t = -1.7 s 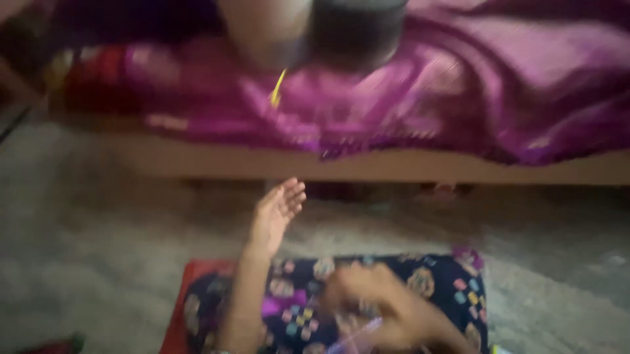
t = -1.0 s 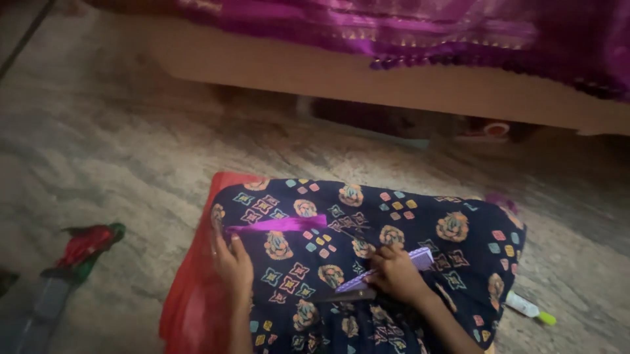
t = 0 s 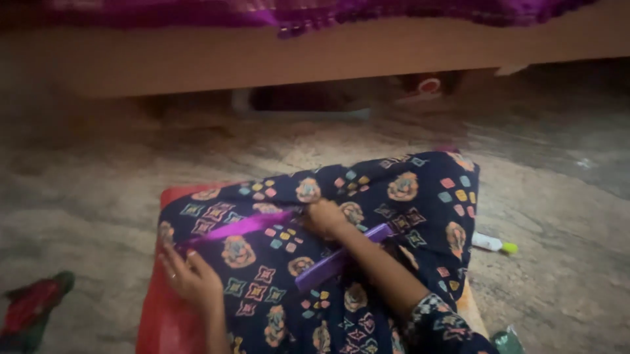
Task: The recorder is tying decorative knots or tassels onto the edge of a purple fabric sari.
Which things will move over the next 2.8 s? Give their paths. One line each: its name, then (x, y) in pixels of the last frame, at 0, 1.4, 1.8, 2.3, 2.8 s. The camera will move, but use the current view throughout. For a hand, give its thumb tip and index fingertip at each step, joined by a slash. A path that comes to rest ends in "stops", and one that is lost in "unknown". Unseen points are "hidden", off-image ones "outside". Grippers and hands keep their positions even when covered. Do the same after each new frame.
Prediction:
lavender plastic comb: (343, 258) (343, 258) (351, 235) (357, 241) (395, 299)
bunch of metal needles: (301, 210) hidden hidden hidden (508, 203)
left hand: (193, 252)/(165, 243) (336, 263)/(322, 240) (350, 263)/(342, 234) (345, 260)/(344, 241) (369, 273)/(389, 261)
right hand: (310, 225)/(314, 215) (311, 200)/(312, 199) (320, 210)/(321, 212) (429, 183)/(419, 176) (505, 202)/(503, 198)

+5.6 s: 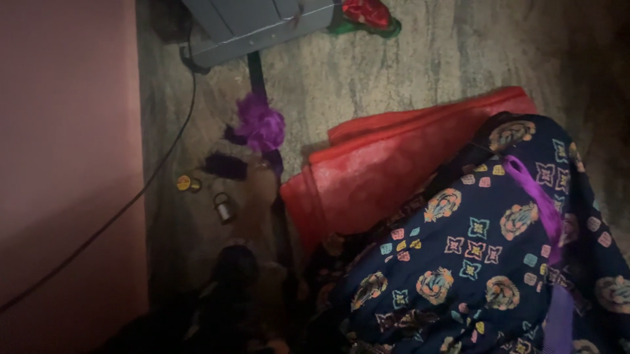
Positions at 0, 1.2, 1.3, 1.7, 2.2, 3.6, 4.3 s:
dark purple thread bundle: (228, 165) (386, 84) (496, 83) outside outside outside outside
left hand: (270, 174)/(267, 170) (396, 65)/(386, 73) (507, 72)/(479, 82) outside (620, 279)/(621, 270) outside outside

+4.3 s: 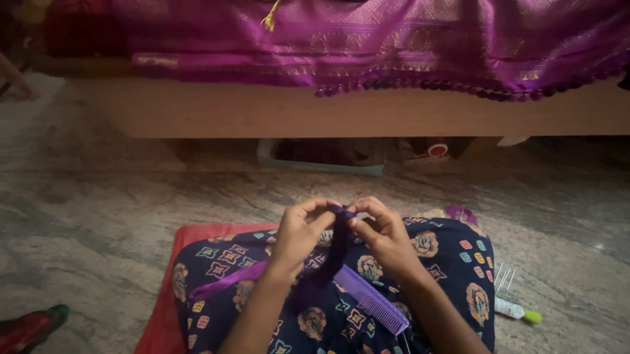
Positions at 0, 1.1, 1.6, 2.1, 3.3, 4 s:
dark purple thread bundle: (333, 254) (336, 211) (342, 196) (352, 201) (364, 232) (353, 220)
left hand: (333, 215)/(339, 207) (313, 178)/(317, 170) (283, 214)/(287, 205) (333, 240)/(331, 224) (331, 212)/(335, 207) (314, 220)/(317, 205)
right hand: (350, 222)/(346, 216) (349, 235)/(336, 228) (385, 185)/(386, 193) (372, 190)/(373, 199) (380, 209)/(362, 210) (390, 198)/(384, 204)

